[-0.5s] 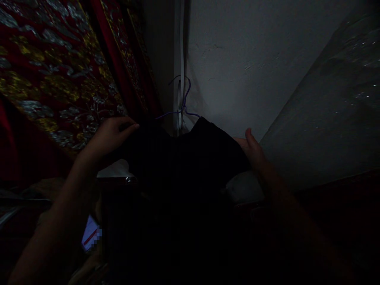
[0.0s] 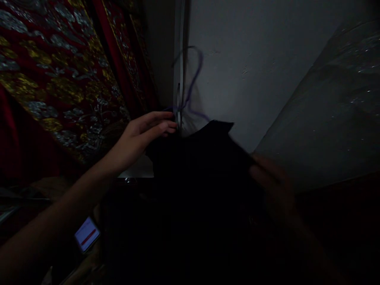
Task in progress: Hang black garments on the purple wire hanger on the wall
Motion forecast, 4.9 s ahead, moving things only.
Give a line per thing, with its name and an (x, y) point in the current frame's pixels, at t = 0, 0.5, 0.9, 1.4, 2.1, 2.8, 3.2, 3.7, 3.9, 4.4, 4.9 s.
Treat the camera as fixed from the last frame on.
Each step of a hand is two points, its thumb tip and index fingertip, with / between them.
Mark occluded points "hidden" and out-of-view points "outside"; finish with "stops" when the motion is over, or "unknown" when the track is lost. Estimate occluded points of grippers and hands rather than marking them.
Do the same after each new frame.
black garment: (199, 202) (138, 210) (171, 191) (175, 197) (173, 201) (173, 202) (174, 200) (172, 200) (166, 201) (172, 219) (176, 235)
purple wire hanger: (185, 123) (146, 161) (177, 117) (179, 126) stops
left hand: (170, 124)/(173, 121) (143, 158)/(139, 162) (139, 124)/(142, 118) (176, 173)/(178, 164) (173, 192)/(172, 186) (181, 193)/(179, 189) (183, 165)/(181, 151) (152, 118)/(154, 121) (117, 135)/(119, 141) (158, 173)/(160, 175) (175, 192)/(177, 195)
right hand: (249, 163)/(235, 163) (196, 165)/(192, 154) (225, 110)/(224, 116) (233, 130)/(229, 133) (174, 187)/(177, 195) (182, 159)/(182, 166) (186, 129)/(187, 138) (182, 154)/(185, 160) (187, 167)/(189, 174) (168, 186)/(172, 173) (182, 190)/(177, 186)

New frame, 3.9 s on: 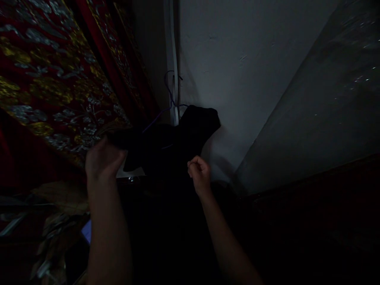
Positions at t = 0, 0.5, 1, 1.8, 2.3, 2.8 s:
black garment: (169, 198) (177, 214) (183, 230) (168, 216) (172, 206) (179, 197)
left hand: (113, 135)/(116, 142) (160, 171)/(162, 173) (178, 188)/(180, 191) (132, 172)/(133, 176) (142, 134)/(149, 125) (141, 132)/(147, 128)
right hand: (188, 163)/(191, 169) (170, 182)/(174, 169) (185, 186)/(180, 182) (193, 140)/(199, 146) (209, 134)/(207, 127) (222, 116)/(222, 112)

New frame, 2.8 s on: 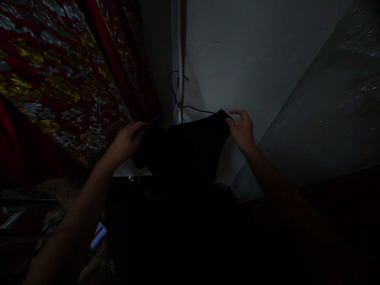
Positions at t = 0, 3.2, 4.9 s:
black garment: (179, 198) (169, 192) (174, 193)
purple wire hanger: (183, 122) (192, 128) (181, 124)
left hand: (144, 132)/(150, 128) (151, 144)/(162, 152) unknown
right hand: (225, 119)/(225, 115) (200, 153)/(215, 124) (181, 184)/(180, 194)

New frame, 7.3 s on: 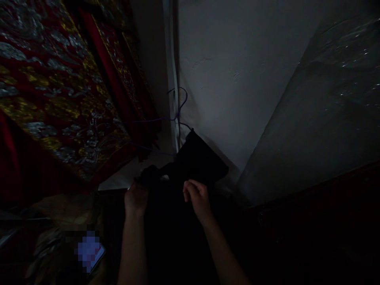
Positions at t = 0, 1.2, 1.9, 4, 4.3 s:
black garment: (175, 215) (188, 234) (188, 227) (178, 219) (178, 219)
purple wire hanger: (174, 135) (174, 135) (174, 135) (197, 132) (193, 135)
right hand: (184, 181)/(185, 192) (188, 189)/(186, 183) (206, 159)/(195, 152) (217, 154)/(219, 153) (211, 162)/(213, 162)

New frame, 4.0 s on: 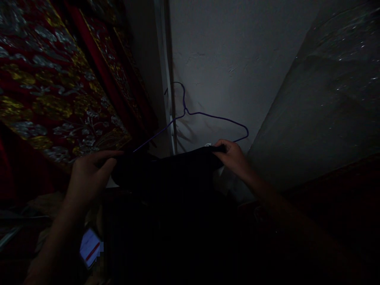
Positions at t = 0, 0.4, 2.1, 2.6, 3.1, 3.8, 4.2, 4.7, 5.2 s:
black garment: (172, 215) (172, 215) (187, 196) (170, 226) (153, 223) (173, 196) (177, 201) stops
purple wire hanger: (188, 130) (183, 133) (174, 127) (153, 160) (163, 135) (169, 119) (171, 132) stops
left hand: (115, 159)/(120, 155) (132, 142)/(133, 129) (144, 125)/(148, 125) (153, 142)/(169, 143) unknown
right hand: (212, 152)/(214, 151) (206, 160)/(208, 160) (225, 129)/(225, 135) (212, 221)/(200, 210) (191, 165)/(188, 159) (229, 118)/(223, 121) (227, 131)/(221, 132) (229, 130)/(225, 133) (218, 154)/(224, 148)

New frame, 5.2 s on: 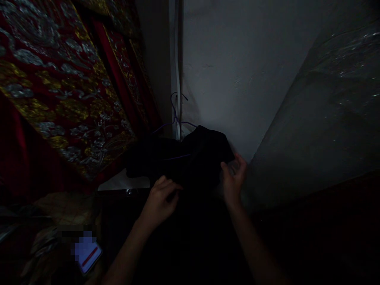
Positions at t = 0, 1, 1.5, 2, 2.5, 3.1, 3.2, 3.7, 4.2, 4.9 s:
black garment: (181, 207) (174, 210) (179, 211) (173, 207) (175, 208) (176, 207) (176, 207) (167, 208) (175, 221) (182, 222)
left hand: (175, 192)/(182, 192) (182, 198)/(188, 188) (174, 199)/(173, 194) (177, 191)/(177, 193) (173, 150)/(172, 138) (175, 141)/(178, 144) (176, 141)/(179, 144) (124, 139)/(126, 141) unknown
right hand: (223, 161)/(230, 156) (184, 191)/(181, 195) (173, 197)/(176, 208) (185, 134)/(188, 142) (181, 146)/(181, 150) (178, 139)/(179, 149) (180, 138)/(180, 148) (181, 167)/(182, 177) (188, 185)/(188, 195) (196, 158)/(187, 147)

